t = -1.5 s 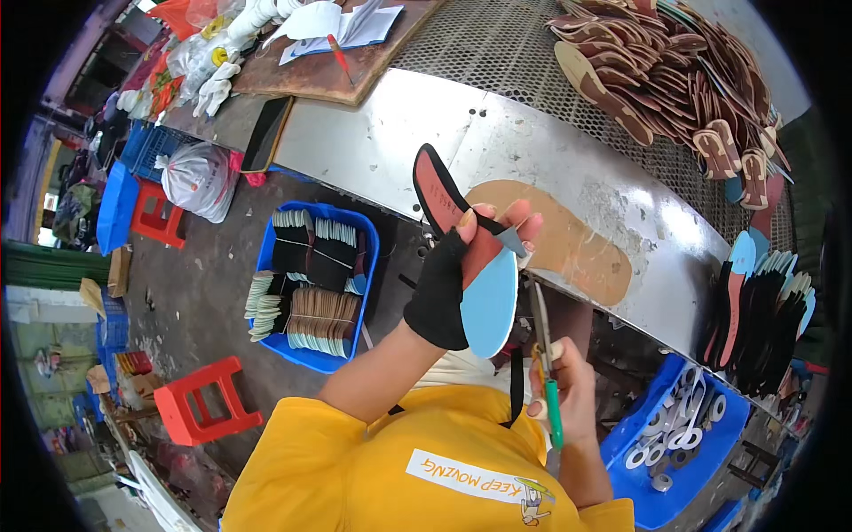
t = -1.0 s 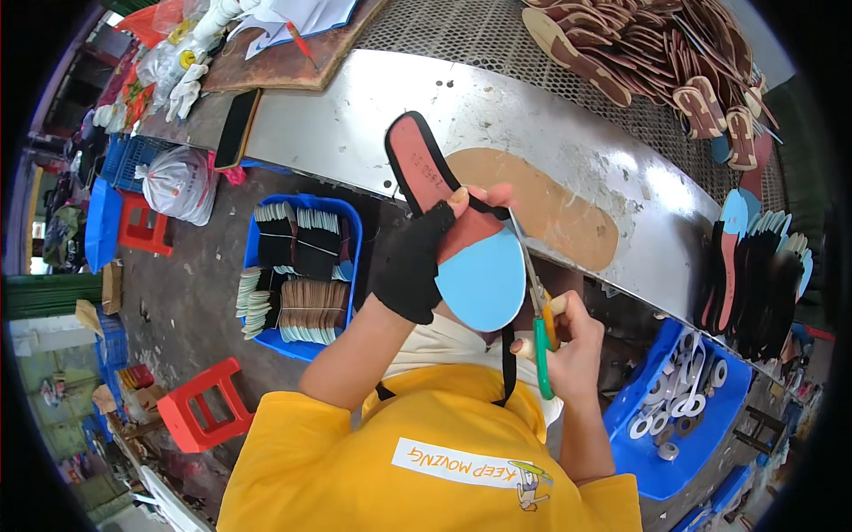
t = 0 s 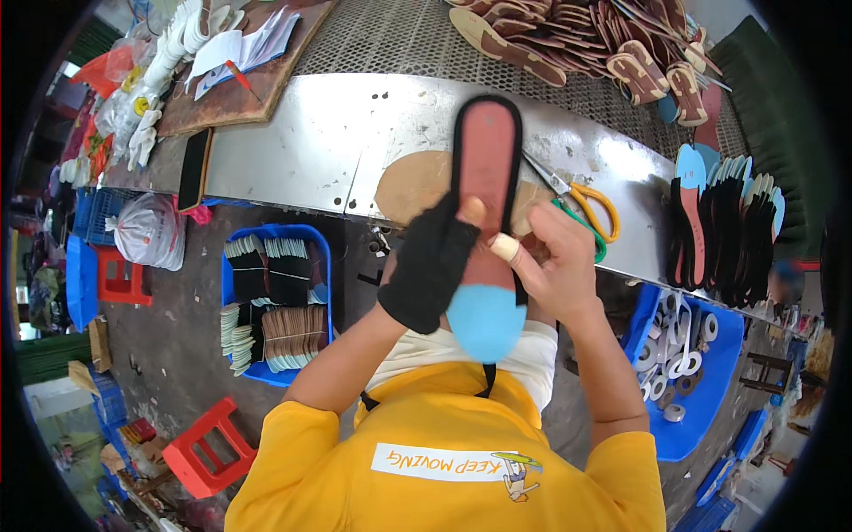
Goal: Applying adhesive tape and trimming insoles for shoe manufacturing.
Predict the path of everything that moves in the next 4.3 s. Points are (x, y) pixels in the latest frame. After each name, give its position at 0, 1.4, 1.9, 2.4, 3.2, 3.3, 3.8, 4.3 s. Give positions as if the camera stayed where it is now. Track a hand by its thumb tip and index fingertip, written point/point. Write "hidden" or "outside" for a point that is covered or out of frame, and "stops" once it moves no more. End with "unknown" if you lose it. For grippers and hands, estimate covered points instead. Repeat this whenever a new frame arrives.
pink and blue insole: (485, 226) (488, 216) (518, 210) (505, 223) (618, 148) (691, 182) (697, 209) (697, 209)
black tape strip: hidden hidden hidden hidden hidden (404, 202) (356, 140) (382, 159)
left hand: (473, 207)/(469, 203) (470, 235)/(456, 168) (481, 283)/(485, 237) (464, 290)/(476, 231) (333, 212)/(410, 153) (293, 213)/(339, 122) (363, 151)/(375, 159) (386, 166)/(382, 181)
right hand: (493, 245)/(523, 244) (493, 253)/(497, 246) (515, 175)/(563, 118) (516, 165)/(539, 110) (616, 200)/(648, 171) (675, 217)/(705, 197) (647, 141)/(655, 130) outside

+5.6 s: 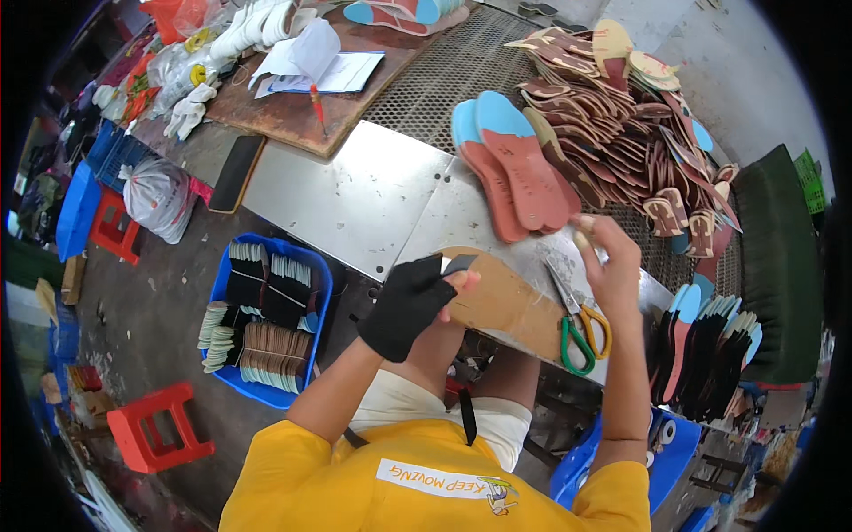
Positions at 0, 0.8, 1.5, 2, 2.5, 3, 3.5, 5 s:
pink and blue insole: (523, 160) (525, 151) (533, 128) (473, 291) (473, 291) (500, 300) (488, 294) (503, 299)
black tape strip: (457, 266) (486, 268) (511, 269) (508, 377) (540, 439) (547, 398) (523, 348) (527, 310)
left hand: (454, 278)/(467, 275) (506, 236)/(508, 225) (510, 283)/(507, 284) (498, 397)/(499, 415) (392, 411)/(412, 391) (460, 272)/(454, 254) (465, 279)/(473, 260) (486, 285)/(510, 276)
right hand: (579, 248)/(579, 218) (525, 197)/(543, 181) (590, 218)/(589, 197) (515, 384)/(487, 362) (739, 420)/(736, 417) (584, 363)/(584, 360) (533, 295)/(532, 287) (524, 305)/(534, 304)

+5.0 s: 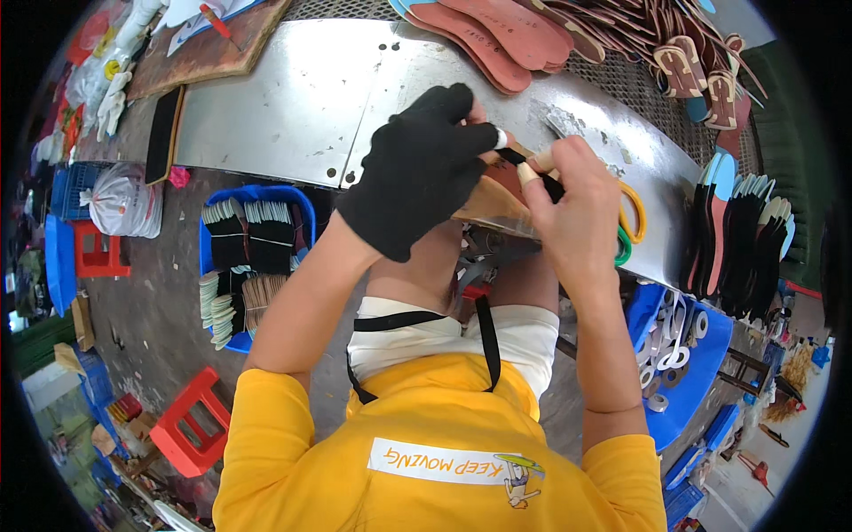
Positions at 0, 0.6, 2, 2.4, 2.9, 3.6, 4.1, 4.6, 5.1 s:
green and yellow scissors: (623, 213) (623, 213) (623, 213) (623, 213) (623, 213) (623, 213) (597, 187) (567, 304) (614, 268)
pink and blue insole: (495, 166) (522, 201) (514, 261) (536, 240) (499, 201) (470, 215) (478, 269) (429, 222) (444, 214)
black tape strip: (532, 180) (562, 211) (531, 108) (517, 71) (492, 36) (395, 24) (451, 106) (368, 114) (347, 80)
left hand: (468, 155)/(498, 135) (522, 184)/(526, 164) (534, 231)/(536, 219) (532, 181)/(537, 169) (522, 224)/(528, 199) (479, 186)/(491, 175) (455, 209)/(509, 219) (405, 175)/(437, 167) (445, 186)/(459, 174)
right hand: (527, 174)/(541, 171) (577, 226)/(583, 218) (575, 280)/(574, 274) (550, 247)/(570, 235) (531, 234)/(534, 218) (570, 262)/(567, 239) (623, 226)/(632, 202) (533, 336)/(568, 294) (584, 269)/(608, 254)

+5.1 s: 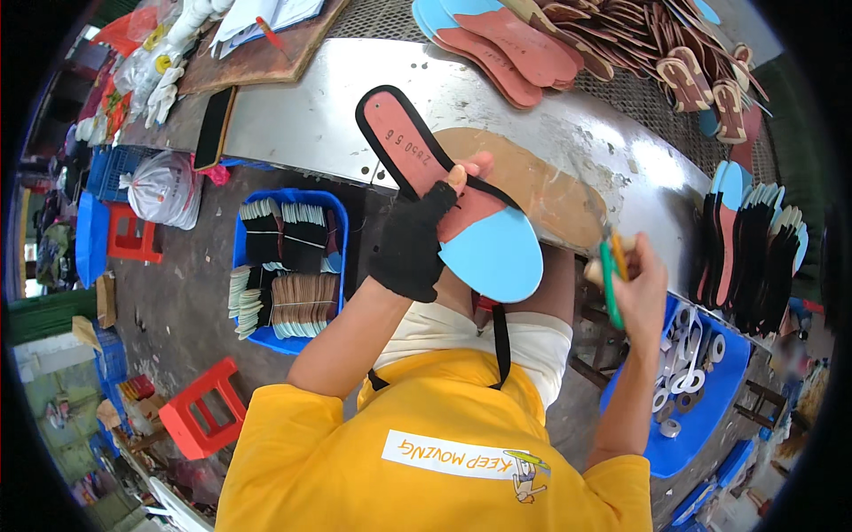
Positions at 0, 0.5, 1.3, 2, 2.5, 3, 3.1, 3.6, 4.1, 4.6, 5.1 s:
green and yellow scissors: (611, 259) (596, 193) stops
pink and blue insole: (453, 199) (496, 191) (548, 238) (546, 197) (562, 215) (552, 199) (549, 203) (569, 152) (730, 222) stops
pink and blue insole: (513, 37) (513, 37) (513, 37) (513, 37) (513, 37) (513, 37) (513, 37) (513, 37) (513, 37) (496, 24) outside
black tape strip: (378, 90) (468, 56) (584, 133) (583, 100) (610, 128) (588, 113) (589, 109) hidden hidden hidden hidden
black tape strip: hidden hidden hidden hidden hidden hidden hidden (505, 238) (518, 202) (494, 189) (488, 181)
left hand: (456, 179)/(470, 170) (523, 209)/(524, 186) (542, 228)/(541, 210) (539, 212)/(534, 166) (517, 265)/(523, 236) (516, 257)/(509, 236) (506, 262)/(512, 235) (479, 171)/(540, 183) (506, 146)/(521, 138) (500, 104)/(506, 89) (488, 114)/(501, 121)
right hand: (587, 266)/(611, 254) (540, 250)/(555, 246) (549, 174)/(584, 119) (584, 174)/(574, 181) (618, 141)/(615, 133) (551, 168)/(597, 94) (552, 158)/(591, 96) (599, 202)/(622, 160) (718, 219)/(738, 214) (538, 89)/(540, 58) (586, 30)/(574, 8)

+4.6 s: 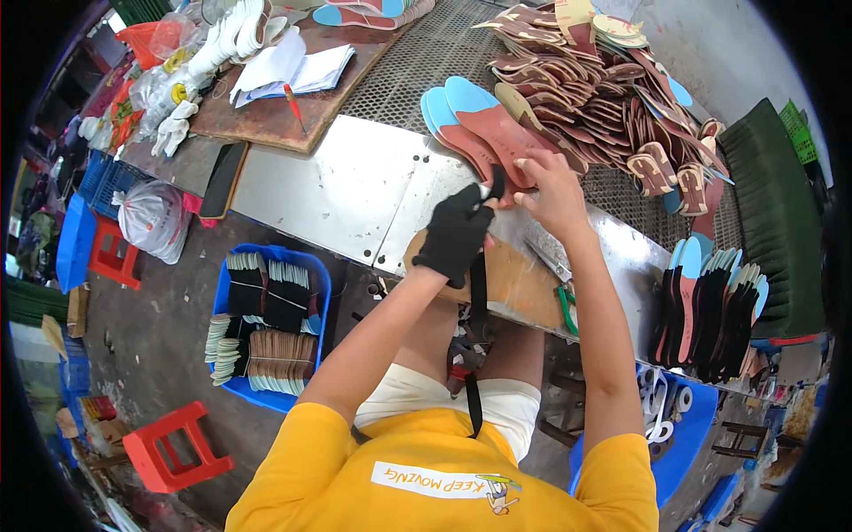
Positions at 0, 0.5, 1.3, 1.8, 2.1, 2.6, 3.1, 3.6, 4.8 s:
pink and blue insole: (495, 129) (498, 112) (488, 242) (482, 267) (470, 265) (459, 258) (480, 265) (477, 267) (480, 279)
black tape strip: (479, 279) (476, 273) (541, 372) (531, 338) (510, 316) (506, 255) (506, 262) (514, 273) (544, 309)
left hand: (491, 207)/(498, 192) (482, 217)/(491, 222) (467, 201)/(477, 184) (456, 252)/(455, 235) (453, 256)/(454, 235) (461, 254)/(455, 233) (452, 260)/(470, 245) (460, 262)/(488, 248) (508, 299)/(513, 284)
right hand: (524, 190)/(528, 162) (571, 151)/(564, 131) (615, 340)/(597, 332) (543, 300)/(541, 293) (506, 254)/(506, 247) (488, 249)/(488, 234) (501, 246)/(507, 243) (508, 274)/(516, 265) (540, 303)/(543, 298)

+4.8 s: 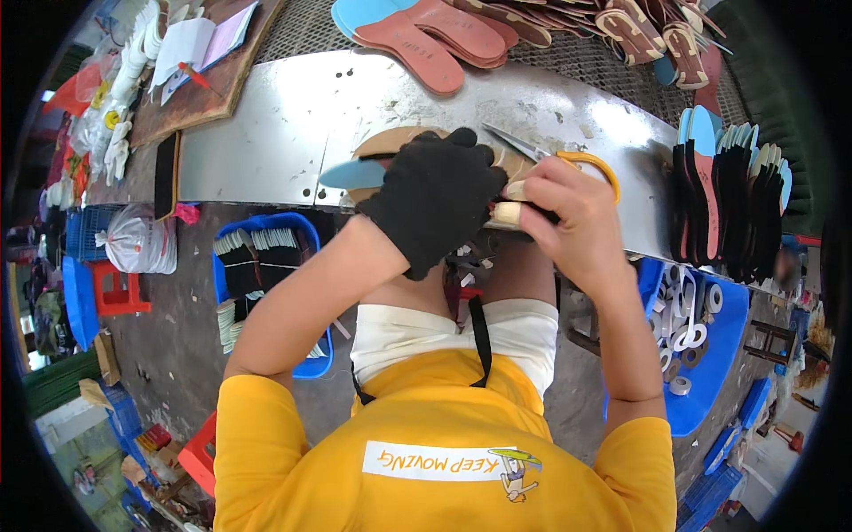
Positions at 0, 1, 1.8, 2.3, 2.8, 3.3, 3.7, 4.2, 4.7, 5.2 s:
green and yellow scissors: (552, 162) (552, 162) (552, 162) (552, 162) (564, 203) (508, 325) (560, 296) (570, 200) stops
pink and blue insole: (426, 184) (458, 225) (425, 207) (423, 228) (388, 269) (401, 280) (388, 258) (431, 231) (482, 255) (489, 265)
black tape strip: (526, 206) (430, 93) (366, 73) (346, 106) (313, 183) (331, 196) (297, 151) (371, 104) (488, 129) (508, 150)
left hand: (476, 202)/(477, 181) (449, 171)/(459, 166) (435, 196)/(458, 182) (423, 199)/(441, 192) (369, 233)/(394, 224) (383, 246)/(401, 240) (410, 246)/(409, 232) (461, 245)/(457, 216) (477, 241)/(478, 212) (484, 260)/(492, 235)
right hand: (516, 199)/(521, 191) (498, 245)/(515, 237) (501, 237)/(500, 205) (536, 231)/(522, 214) (577, 249)/(579, 218) (490, 370)/(514, 327) (540, 317)/(567, 303) (487, 279)/(498, 273) (505, 169)/(518, 194) (499, 135)/(477, 144)

